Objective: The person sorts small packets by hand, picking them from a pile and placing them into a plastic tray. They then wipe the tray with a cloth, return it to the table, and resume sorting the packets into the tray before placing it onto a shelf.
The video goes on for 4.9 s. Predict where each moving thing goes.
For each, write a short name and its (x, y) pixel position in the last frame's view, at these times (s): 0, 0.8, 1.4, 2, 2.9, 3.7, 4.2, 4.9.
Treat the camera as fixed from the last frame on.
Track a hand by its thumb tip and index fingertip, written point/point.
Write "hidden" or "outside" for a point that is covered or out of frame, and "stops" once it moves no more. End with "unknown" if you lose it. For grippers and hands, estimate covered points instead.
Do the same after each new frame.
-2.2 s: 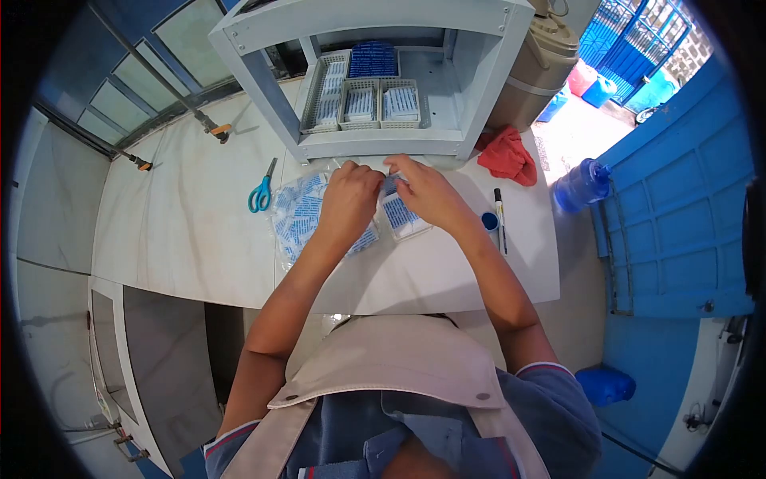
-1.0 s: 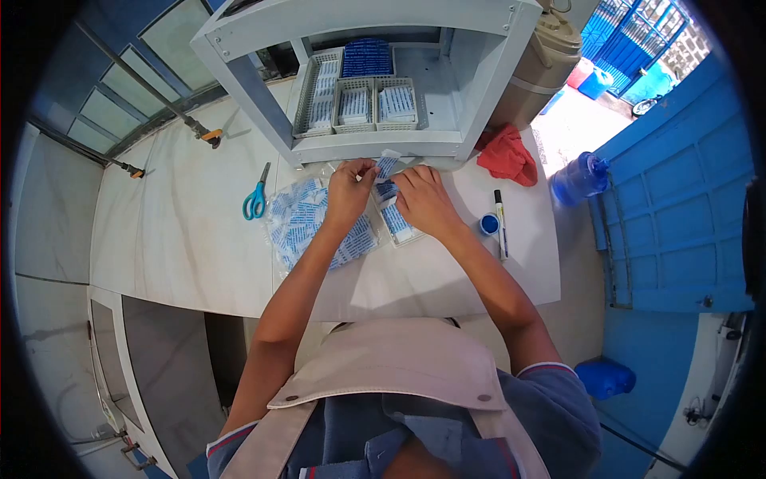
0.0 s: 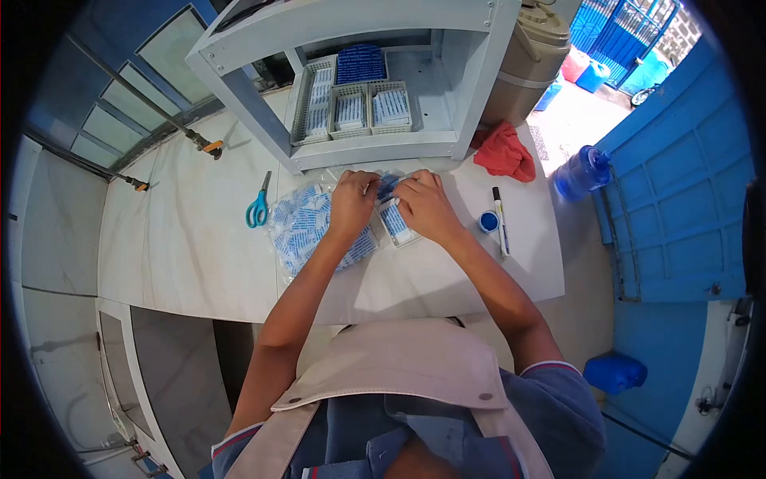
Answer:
stack of blue-and-white packets: (387, 183) (388, 188) (389, 189) (386, 189) (390, 186) (389, 192) (389, 194) (378, 196)
left hand: (377, 183)/(377, 179) (371, 193)/(374, 188) (373, 198)/(377, 192) (372, 187)/(373, 185) (378, 185)/(377, 180) (376, 194)/(378, 191) (375, 200)/(378, 196) (382, 217)/(374, 194)
right hand: (403, 203)/(397, 196) (403, 191)/(400, 183) (401, 188)/(397, 181) (401, 189)/(399, 176) (405, 193)/(406, 172) (401, 193)/(398, 178) (400, 188)/(392, 183) (395, 207)/(387, 181)

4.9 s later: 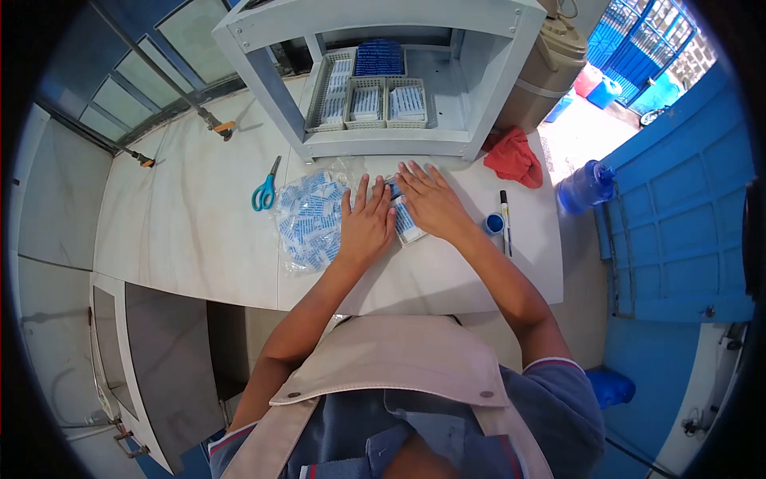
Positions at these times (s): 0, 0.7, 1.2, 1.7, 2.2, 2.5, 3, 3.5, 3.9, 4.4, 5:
blue-and-white packet: hidden hidden hidden hidden hidden hidden (301, 204) (297, 198) (355, 184) (401, 202) (398, 207)
blue-and-white packet: hidden hidden hidden hidden hidden hidden (318, 208) (335, 186) (367, 214) (410, 218) (402, 220)
left hand: (391, 209)/(385, 185) (367, 195)/(370, 185) (389, 206)/(380, 184) (380, 198)/(380, 181) (343, 223)/(346, 207) (297, 225)/(295, 205) (306, 206)/(306, 204) (289, 194)/(289, 193) (351, 185)/(345, 189) (402, 211)/(398, 193) (325, 221)/(323, 207)
right hand: (405, 200)/(399, 175) (406, 181)/(403, 177) (412, 196)/(402, 178) (405, 191)/(389, 172) (392, 196)/(380, 183) (319, 209)/(318, 196) (316, 207)/(320, 199) (340, 187)/(339, 190) (369, 210)/(372, 211) (422, 213)/(428, 211) (413, 201)/(413, 192)

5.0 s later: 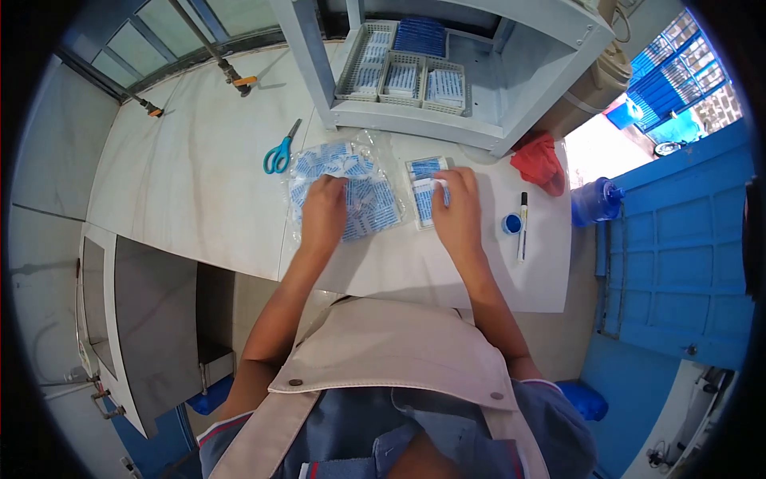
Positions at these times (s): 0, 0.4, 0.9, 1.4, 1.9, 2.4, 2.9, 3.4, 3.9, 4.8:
blue-and-white packet: hidden hidden (308, 159) (327, 164) (339, 172) (342, 173) (366, 180) (426, 191) (432, 201) (436, 202)
small bunch of blue-and-white packets: hidden hidden (333, 172) (353, 173) (370, 168) (375, 176) (379, 175) (445, 188) (442, 195) (435, 198)
left hand: (343, 194)/(344, 179) (346, 202)/(340, 176) (320, 166)/(319, 161) (340, 169)/(342, 159) (353, 173)/(354, 167) (358, 175)/(356, 156) (381, 189)/(379, 168) (432, 200)/(422, 178) (427, 207)/(424, 180) (428, 224)/(432, 199)
right hand: (442, 188)/(444, 179) (360, 185)/(355, 176) (334, 177)/(333, 165) (361, 152)/(359, 154) (374, 154)/(369, 164) (388, 149)/(381, 150) (390, 149)/(389, 151) (454, 180)/(459, 176) (449, 197)/(451, 192) (448, 215)/(451, 199)

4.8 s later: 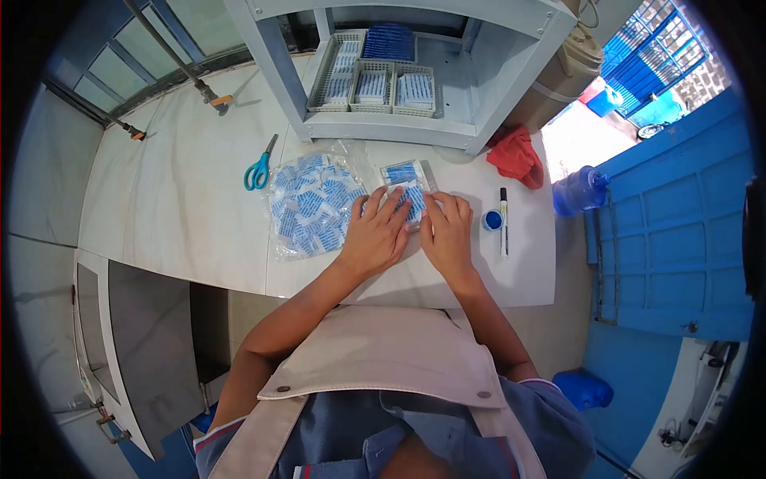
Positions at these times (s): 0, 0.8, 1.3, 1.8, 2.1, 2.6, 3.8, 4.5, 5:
stack of blue-and-white packets: hidden hidden hidden (293, 182) (286, 178) (306, 184) (301, 182) (263, 218) (267, 206)
blue-and-white packet: hidden hidden hidden hidden (302, 193) (311, 192) (307, 185) (290, 213) hidden
left hand: (405, 227)/(407, 202) (396, 232)/(397, 215) (318, 214)/(309, 188) (299, 187)/(297, 172) (282, 180)/(277, 172) (303, 188)/(301, 192) (299, 193)/(298, 165) (256, 211)/(260, 192) (268, 192)/(276, 176)
right hand: (425, 217)/(427, 201) (409, 217)/(408, 210) (327, 194)/(324, 192) (341, 202)/(334, 200) (319, 184)/(318, 178) (314, 180)/(314, 184) (309, 202)/(307, 198) (295, 203)/(295, 199) (312, 190)/(310, 189)

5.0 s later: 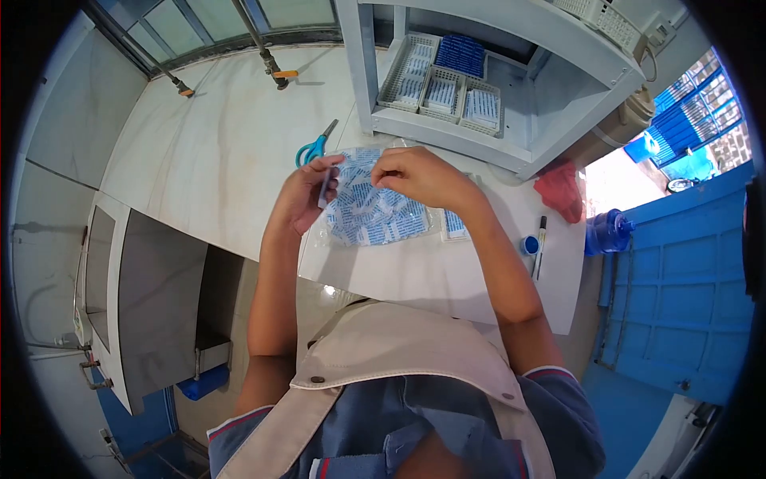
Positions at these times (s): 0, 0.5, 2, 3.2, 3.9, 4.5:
stack of blue-and-white packets: (326, 187) (326, 200) (381, 160) (345, 168) (323, 198) (374, 152)
blue-and-white packet: hidden hidden hidden hidden (380, 188) (381, 152)
left hand: (329, 173)/(341, 160) (328, 189)/(344, 183) (379, 161)/(390, 144) (350, 156)/(356, 142) (331, 184)/(327, 174) (377, 156)/(385, 139)
right hand: (380, 182)/(378, 179) (374, 195)/(369, 179) (380, 172)/(384, 174) (397, 179)/(397, 171) (386, 171)/(388, 157) (379, 157)/(381, 155)

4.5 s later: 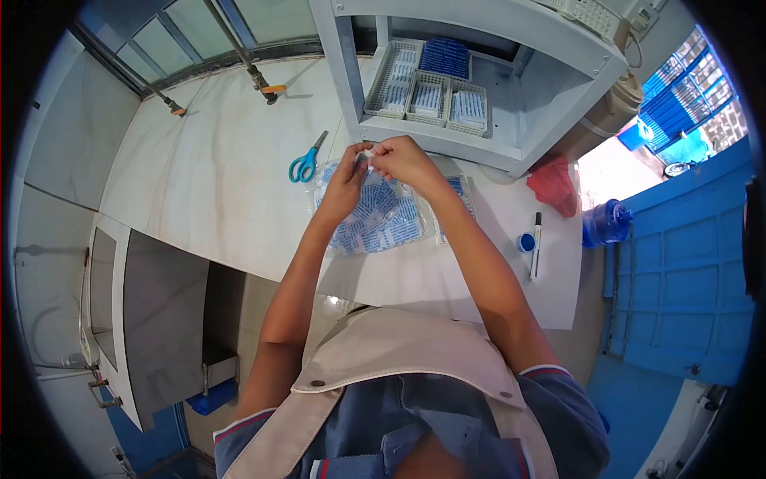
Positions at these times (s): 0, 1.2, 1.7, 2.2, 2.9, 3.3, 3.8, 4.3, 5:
stack of blue-and-white packets: (363, 162) (336, 186) (343, 191) (327, 197) (417, 199) (456, 169) (442, 166) (451, 185) (452, 190)
blue-and-white packet: hidden hidden hidden (366, 191) (419, 199) hidden hidden hidden hidden
left hand: (366, 165)/(373, 148) (332, 162)/(349, 158) (339, 159)/(351, 149) (320, 171)/(333, 170) (420, 159)/(433, 174) (450, 168)/(450, 154) (435, 166)/(431, 159) (443, 177)/(445, 175) (432, 194)/(439, 187)
right hand: (368, 166)/(370, 163) (375, 161)/(376, 159) (356, 175)/(363, 168) (375, 188)/(377, 182) (430, 187)/(424, 179) (469, 161)/(464, 153) (453, 203)/(454, 186) (459, 202)/(457, 190) (464, 192)/(458, 179)

